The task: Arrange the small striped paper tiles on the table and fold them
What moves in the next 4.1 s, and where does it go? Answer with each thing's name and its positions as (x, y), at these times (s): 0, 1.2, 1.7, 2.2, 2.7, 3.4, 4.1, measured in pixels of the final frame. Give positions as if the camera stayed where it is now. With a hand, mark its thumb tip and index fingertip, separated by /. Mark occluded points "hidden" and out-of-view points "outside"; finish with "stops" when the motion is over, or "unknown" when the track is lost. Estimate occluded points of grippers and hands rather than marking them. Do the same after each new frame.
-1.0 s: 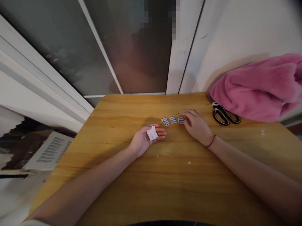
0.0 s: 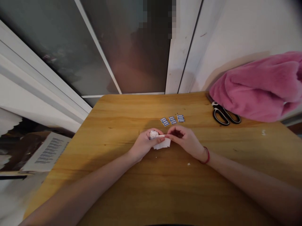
stack of small paper tiles: (159, 139) (149, 132) (153, 132) (157, 138) (153, 136) (147, 131) (149, 131)
blue striped paper tile: (164, 122) (164, 122) (164, 122) (164, 122) (164, 122) (164, 122) (159, 112)
blue striped paper tile: (162, 136) (166, 126) (166, 123) (166, 123) (166, 123) (166, 123) (161, 117)
blue striped paper tile: hidden hidden hidden (163, 135) (165, 134) (177, 127) hidden
left hand: (165, 138)/(163, 135) (153, 126)/(151, 126) (157, 132)/(157, 126) (164, 138)/(162, 131) (161, 135)/(159, 127) (155, 130)/(152, 123) (155, 131)/(155, 124)
right hand: (166, 136)/(169, 136) (171, 131)/(166, 129) (174, 127)/(169, 122) (166, 136)/(163, 131) (172, 137)/(169, 137) (182, 129)/(179, 130) (165, 123)/(159, 115)

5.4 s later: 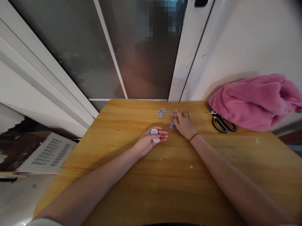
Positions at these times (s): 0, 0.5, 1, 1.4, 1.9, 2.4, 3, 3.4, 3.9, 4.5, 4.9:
blue striped paper tile: (172, 125) (172, 125) (172, 125) (172, 125) (172, 125) (172, 125) (167, 118) (168, 116) stops
blue striped paper tile: hidden hidden hidden hidden hidden hidden hidden hidden (165, 132) (177, 120) (178, 117)
left hand: (161, 135)/(162, 130) (163, 136)/(163, 130) (162, 136)/(163, 130) (163, 136)/(164, 131) (162, 136)/(163, 131) (161, 136)/(163, 131) (161, 140)/(163, 129) (166, 136)/(164, 130) (168, 137)/(167, 134) (165, 133)/(166, 134) (166, 134)/(166, 134)
right hand: (175, 117)/(174, 108) (167, 120)/(162, 105) (165, 120)/(161, 109) (166, 117)/(162, 107) (170, 115)/(166, 105) (176, 114)/(172, 110) (174, 123)/(171, 125) (178, 122)/(173, 121) (165, 132)/(166, 134) (176, 117)/(176, 120) (178, 117)/(179, 118)

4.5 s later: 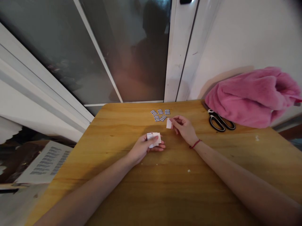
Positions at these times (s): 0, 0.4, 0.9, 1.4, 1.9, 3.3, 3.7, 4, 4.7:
blue striped paper tile: hidden hidden hidden hidden (159, 136) (157, 128) stops
blue striped paper tile: hidden hidden hidden hidden hidden (158, 136) (162, 131) (164, 127) (165, 127)
left hand: (159, 137)/(161, 137) (160, 137)/(161, 137) (159, 137)/(161, 137) (159, 138)/(162, 135) (158, 136)/(159, 134) (160, 137)/(157, 138) (159, 135)/(155, 136) stops
right hand: (171, 119)/(171, 121) (173, 118)/(175, 119) (177, 121)/(173, 119) (169, 127)/(164, 126) (160, 133)/(162, 134) (159, 135)/(160, 138) (164, 127)/(163, 130) (168, 127)/(165, 126) (171, 128)/(165, 123)

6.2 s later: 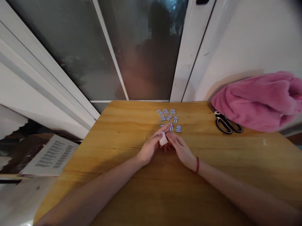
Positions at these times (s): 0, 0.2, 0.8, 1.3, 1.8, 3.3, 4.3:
blue striped paper tile: hidden hidden (163, 133) (148, 120) (149, 120) (155, 111) (155, 111)
left hand: (164, 134)/(170, 126) (164, 132)/(170, 128) (162, 133)/(160, 135) (147, 121)/(148, 120) (148, 124)/(148, 116) (155, 128)/(158, 127) (156, 132)/(154, 134)
right hand: (167, 134)/(163, 143) (162, 139)/(158, 143) (162, 137)/(162, 139) (162, 138)/(163, 140) (162, 138)/(163, 141) (162, 138)/(163, 140) (161, 140)/(160, 141)

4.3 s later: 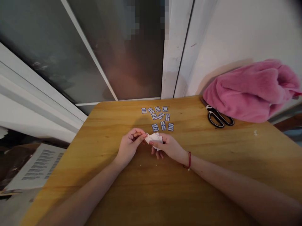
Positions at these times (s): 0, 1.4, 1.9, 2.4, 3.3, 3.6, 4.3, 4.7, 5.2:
blue striped paper tile: (148, 138) (145, 118) stops
blue striped paper tile: hidden hidden (151, 138) (149, 134) (147, 128) stops
blue striped paper tile: hidden hidden hidden hidden (152, 139) (148, 136) (138, 128) stops
left hand: (146, 133)/(144, 135) (145, 134)/(144, 120) (152, 141)/(150, 139) (141, 132)/(142, 131) (150, 141)/(149, 142) (142, 133)/(142, 133) (139, 136)/(139, 129) (147, 140)/(149, 135) (143, 134)/(143, 136)
right hand: (151, 142)/(151, 143) (150, 141)/(152, 142) (149, 144)/(154, 145) (152, 139)/(153, 142) (149, 145)/(154, 144) (152, 139)/(155, 142) (155, 135)/(154, 141) (153, 139)/(154, 143) (152, 139)/(156, 140)

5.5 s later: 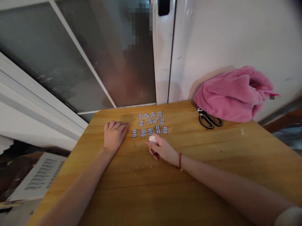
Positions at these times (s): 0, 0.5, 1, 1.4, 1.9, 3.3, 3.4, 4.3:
blue striped paper tile: (139, 133) (134, 125) stops
blue striped paper tile: hidden hidden hidden hidden (149, 137) (134, 119) stops
left hand: (129, 126)/(129, 125) (129, 125)/(131, 119) (150, 139)/(150, 138) (149, 138)/(148, 140) (146, 135)/(145, 138) (132, 126)/(135, 120) (132, 125)/(135, 119) (133, 124)/(134, 117)
right hand: (146, 143)/(150, 143) (151, 139)/(150, 142) (147, 141)/(148, 140) (147, 141)/(150, 142) (148, 139)/(148, 143) (144, 144)/(148, 147) (144, 144)/(147, 147) (150, 137)/(148, 142)

